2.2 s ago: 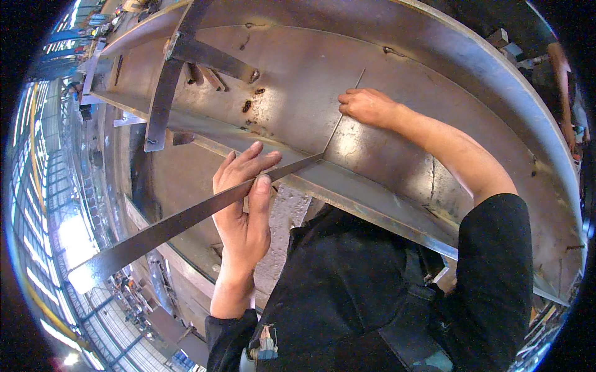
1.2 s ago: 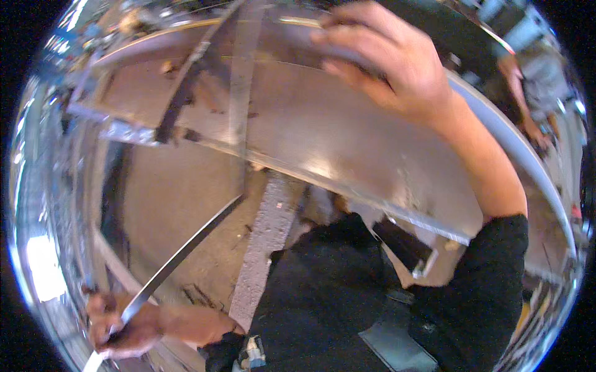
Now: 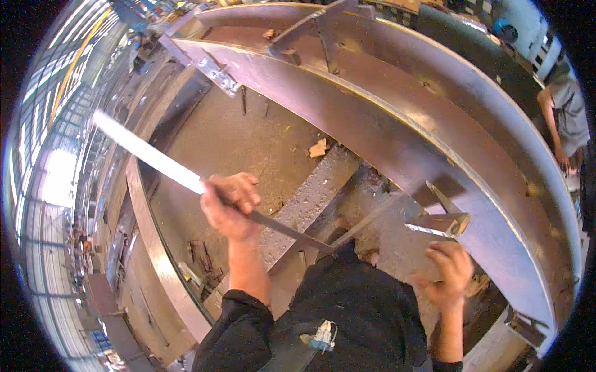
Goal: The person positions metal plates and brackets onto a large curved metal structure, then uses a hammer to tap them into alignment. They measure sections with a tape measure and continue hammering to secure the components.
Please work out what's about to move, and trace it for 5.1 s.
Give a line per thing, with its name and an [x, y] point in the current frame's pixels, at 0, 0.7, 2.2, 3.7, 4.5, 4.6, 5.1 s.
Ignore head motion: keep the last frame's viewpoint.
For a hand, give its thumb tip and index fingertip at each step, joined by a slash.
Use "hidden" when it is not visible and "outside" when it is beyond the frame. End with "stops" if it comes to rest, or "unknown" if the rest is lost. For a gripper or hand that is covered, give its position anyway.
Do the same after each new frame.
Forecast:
L-shaped steel square: [233, 205] [440, 116] stops
steel hammer: [283, 51] [283, 51] [289, 57] [367, 215] [436, 251] [451, 265] [430, 250]
left hand: [199, 191]/[231, 200] [310, 174]/[312, 155] [288, 41]/[284, 44] [323, 237]/[344, 218] [276, 219]/[278, 219] [280, 216]/[281, 218] [314, 194]/[315, 192]
right hand: [415, 271]/[431, 252] [483, 180]/[489, 171] [339, 107]/[370, 108] [331, 251]/[356, 249] [426, 261]/[430, 263] [438, 272]/[443, 273] [421, 260]/[421, 262]

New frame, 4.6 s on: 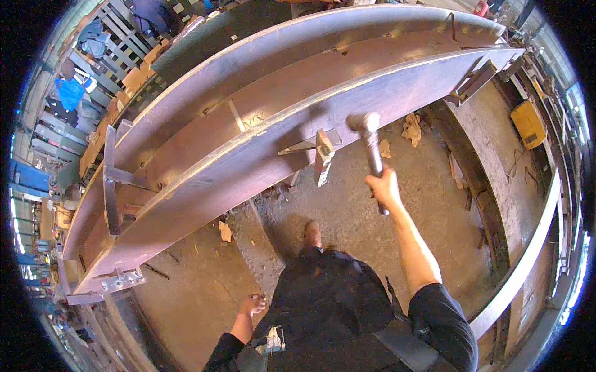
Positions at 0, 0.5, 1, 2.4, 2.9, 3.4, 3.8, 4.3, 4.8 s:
steel hammer: [373, 156] [355, 171] [402, 150] [340, 181] [411, 269] [434, 294] [445, 212] [422, 195] [423, 207]
triangular steel wedge: [302, 146] [302, 146] [302, 146] [327, 133] [353, 154] [374, 171] [387, 183] [372, 195] [410, 195]
left hand: [262, 296]/[264, 295] [250, 259]/[250, 258] [296, 332]/[297, 332] [276, 340]/[275, 337] [290, 310]/[290, 310] [339, 241]/[331, 243] [380, 203]/[374, 208] [369, 195]/[357, 195] [402, 211]/[398, 202]
right hand: [367, 176]/[371, 171] [353, 186]/[355, 187] [375, 155]/[379, 156] [333, 197]/[335, 201] [412, 281]/[414, 282] [425, 305]/[427, 306] [434, 231]/[434, 237] [415, 223]/[417, 229] [417, 218]/[416, 225]

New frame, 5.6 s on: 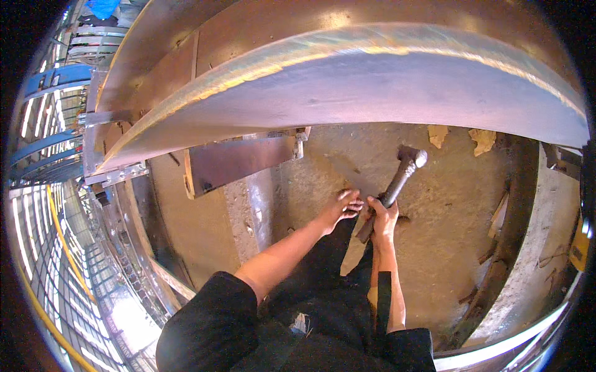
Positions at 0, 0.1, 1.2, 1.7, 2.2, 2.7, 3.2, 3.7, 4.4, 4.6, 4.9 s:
steel hammer: [395, 186] [388, 179] [437, 226] [376, 210] [503, 323] [330, 213] [461, 327] [312, 220] [474, 315] [327, 186] [347, 257]
triangular steel wedge: [339, 177] [338, 168] [313, 134] stops
left hand: [356, 194]/[354, 193] [353, 182]/[354, 181] [318, 134]/[322, 134] [324, 147]/[328, 146] [107, 141]/[115, 127] [133, 84]/[138, 61] [142, 81]/[153, 68] [150, 72]/[159, 60] [144, 75]/[156, 68] [147, 71]/[160, 64] [146, 83]/[160, 76]
right hand: [372, 196]/[379, 198] [367, 190]/[374, 191] [429, 218]/[425, 224] [369, 215]/[371, 220] [518, 320]/[512, 319] [319, 213]/[319, 216] [468, 320]/[465, 319] [299, 222]/[301, 226] [481, 289]/[479, 277] [323, 183]/[321, 185] [335, 255]/[334, 256]

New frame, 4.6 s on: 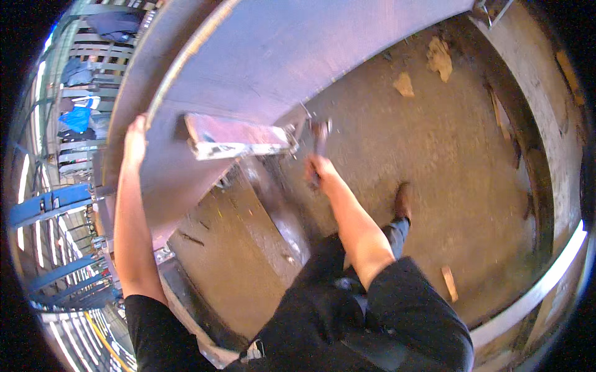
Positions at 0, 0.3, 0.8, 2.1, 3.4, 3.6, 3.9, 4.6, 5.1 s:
L-shaped steel square: [166, 112] [166, 112] [166, 112] [166, 112] [160, 175] [138, 167] [127, 190] [123, 242] [123, 235]
steel hammer: [318, 149] [383, 213] [542, 155] hidden [135, 90] stops
left hand: [139, 123]/[147, 122] [140, 132]/[149, 130] [142, 130]/[149, 127] [148, 123]/[148, 123] [140, 257]/[144, 253] [124, 238]/[131, 232] [94, 211]/[100, 206] [118, 216]/[117, 211] [124, 216]/[125, 214]
right hand: [320, 162]/[320, 166] [376, 226]/[376, 229] [522, 135]/[514, 132] unknown

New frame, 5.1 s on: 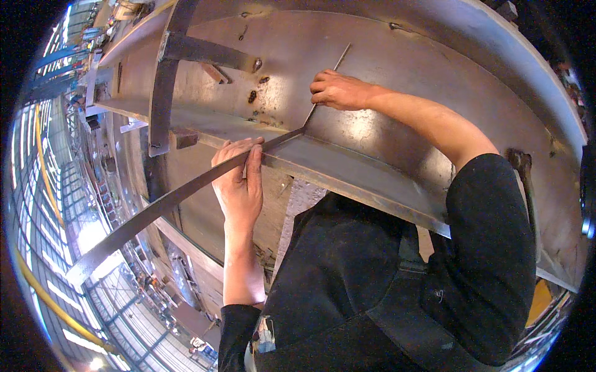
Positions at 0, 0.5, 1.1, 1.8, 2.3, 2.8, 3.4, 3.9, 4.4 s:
L-shaped steel square: [223, 168] [221, 163] [219, 163] [180, 148] [161, 269] [204, 289] [235, 284] [192, 242] [158, 296]
rusty flat steel bar: [212, 73] [212, 73] [212, 73] [212, 73] [208, 71] [204, 69] [260, 95] [362, 106] [361, 114]
flat steel bar: [223, 73] [223, 73] [223, 73] [223, 73] [216, 71] [209, 70] [263, 96] [370, 101] [367, 95]
left hand: [257, 149]/[258, 143] [257, 148]/[259, 143] [252, 164]/[237, 149] [250, 199]/[237, 185] [157, 274]/[163, 259] [213, 295]/[214, 290] [230, 287]/[230, 286] [155, 291]/[164, 282] [151, 297]/[155, 289]
right hand: [321, 105]/[318, 101] [327, 104]/[328, 101] [328, 105]/[329, 101] [349, 89]/[344, 85] [184, 215]/[169, 212] [220, 88]/[217, 82] [250, 99]/[238, 89] [391, 106]/[385, 91] [373, 93]/[377, 93]

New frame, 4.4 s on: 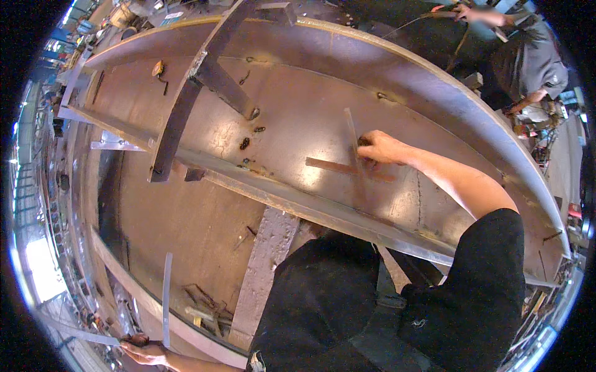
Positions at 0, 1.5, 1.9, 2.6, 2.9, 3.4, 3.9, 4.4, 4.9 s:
L-shaped steel square: [126, 343] [132, 343] [152, 358] [110, 363] [91, 352] [37, 221] [150, 32] [340, 25] [317, 53]
flat steel bar: [356, 153] [303, 153] [309, 147] [267, 137] [263, 149] [250, 165] [261, 158] stops
left hand: [121, 344]/[124, 335] [118, 347]/[123, 337] [143, 364]/[148, 353] outside/[102, 362] unknown
right hand: [361, 152]/[361, 152] [309, 141]/[310, 156] [320, 153]/[313, 135] [277, 139]/[268, 130] [273, 148]/[267, 141] [264, 162]/[258, 155] [321, 129]/[331, 91] outside [295, 25]/[305, 20]

